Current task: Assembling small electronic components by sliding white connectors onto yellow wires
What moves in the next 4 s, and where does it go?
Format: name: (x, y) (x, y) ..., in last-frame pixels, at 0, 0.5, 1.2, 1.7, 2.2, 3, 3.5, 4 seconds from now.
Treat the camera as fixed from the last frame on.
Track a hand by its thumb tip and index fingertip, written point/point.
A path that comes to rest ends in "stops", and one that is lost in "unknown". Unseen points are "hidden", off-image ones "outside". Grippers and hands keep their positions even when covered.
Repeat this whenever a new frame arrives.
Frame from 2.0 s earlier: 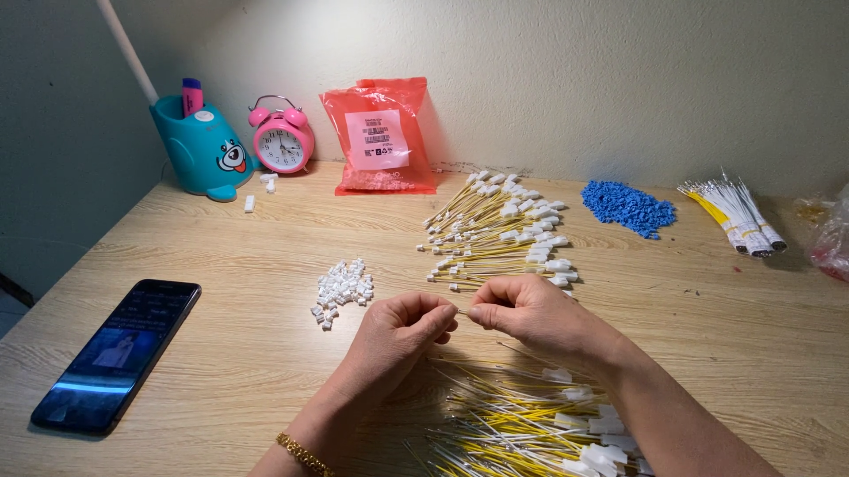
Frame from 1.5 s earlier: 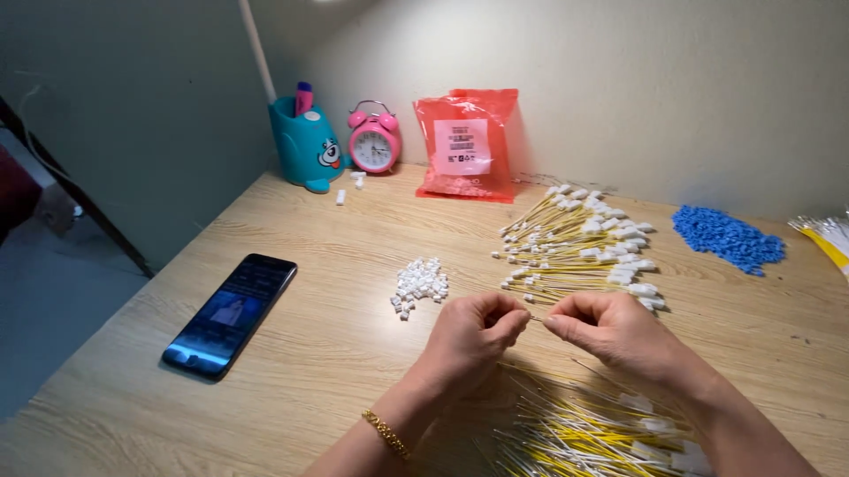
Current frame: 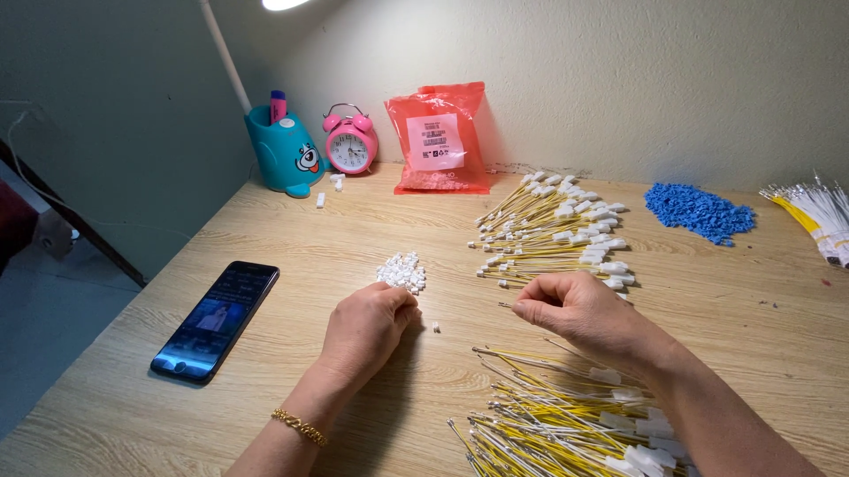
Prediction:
yellow and white wire pair with white plug: (512, 307) (509, 305) (507, 308) (506, 308) (508, 309) (507, 305) (505, 306) (535, 286)
small white connector: hidden (488, 301) (494, 310) (495, 311) (497, 311) (496, 306) (497, 307) (501, 285)
left hand: (414, 310)/(413, 310) (486, 305)/(486, 296) (490, 314)/(493, 304) (491, 315)/(495, 308) (492, 315)/(495, 307) (493, 306)/(497, 314) (493, 308)/(499, 317) (475, 291)/(472, 276)
right hand: (519, 312)/(517, 317) (510, 308)/(518, 321) (510, 311)/(518, 325) (511, 314)/(519, 328) (508, 313)/(522, 330) (513, 308)/(522, 325) (507, 308)/(513, 323) (539, 277)/(531, 273)

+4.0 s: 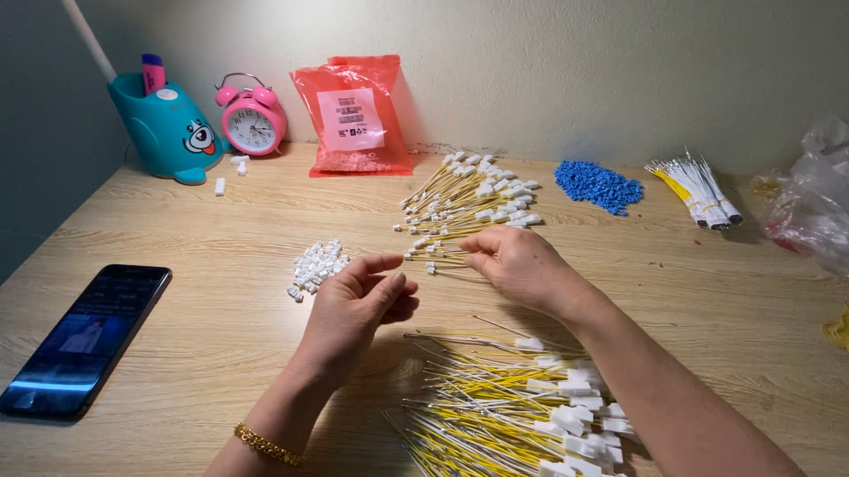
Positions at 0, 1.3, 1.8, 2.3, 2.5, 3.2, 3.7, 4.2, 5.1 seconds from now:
yellow and white wire pair with white plug: hidden (513, 349) (499, 317) (475, 332) (472, 330) (470, 328) (478, 304) (433, 312) (437, 309)
left hand: (404, 275)/(401, 261) (396, 300)/(397, 296) (407, 291)/(415, 282) (464, 334)/(464, 346) (461, 329)/(459, 349) (459, 332)/(451, 352) (417, 315)/(414, 322) (425, 314)/(423, 324) (426, 308)/(425, 316)
right hand: (467, 256)/(459, 253) (525, 353)/(537, 353) (533, 324)/(533, 322) (476, 349)/(474, 327) (482, 341)/(473, 316) (485, 340)/(477, 319) (545, 296)/(537, 287) (437, 314)/(435, 318) (443, 309)/(450, 319)

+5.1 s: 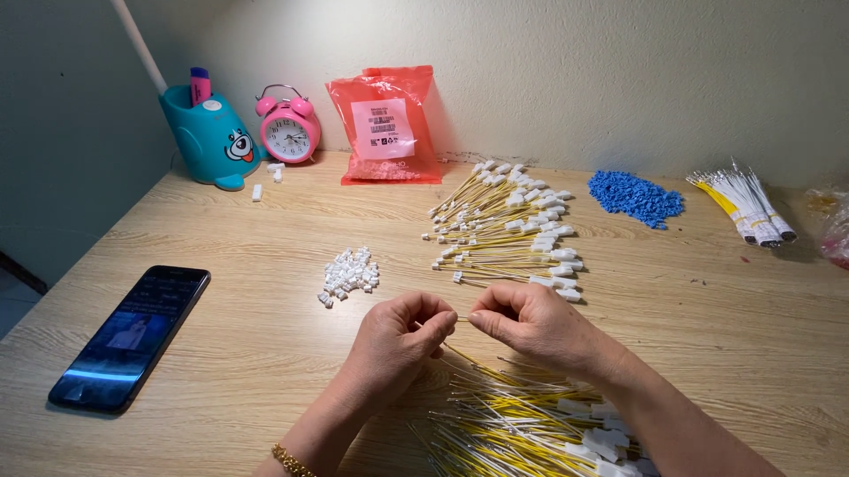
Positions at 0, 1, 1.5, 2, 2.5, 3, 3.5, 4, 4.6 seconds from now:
small white connector: (376, 317) (376, 317) (376, 317) (376, 317) (401, 315) (427, 314) (454, 312) stops
left hand: (453, 317)/(453, 325) (449, 314)/(450, 323) (452, 314)/(451, 323) (373, 273)/(372, 258) (379, 310)/(377, 300) (411, 309)/(408, 310) (445, 306)/(452, 308) (449, 309)/(455, 311) (453, 310)/(458, 311)

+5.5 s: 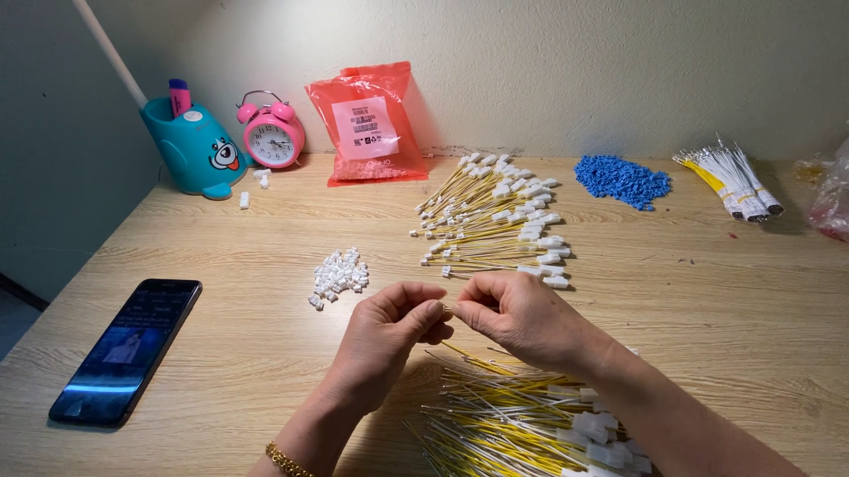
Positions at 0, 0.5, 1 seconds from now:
left hand: (440, 305)/(443, 296) (440, 303)/(446, 315) (439, 299)/(448, 310)

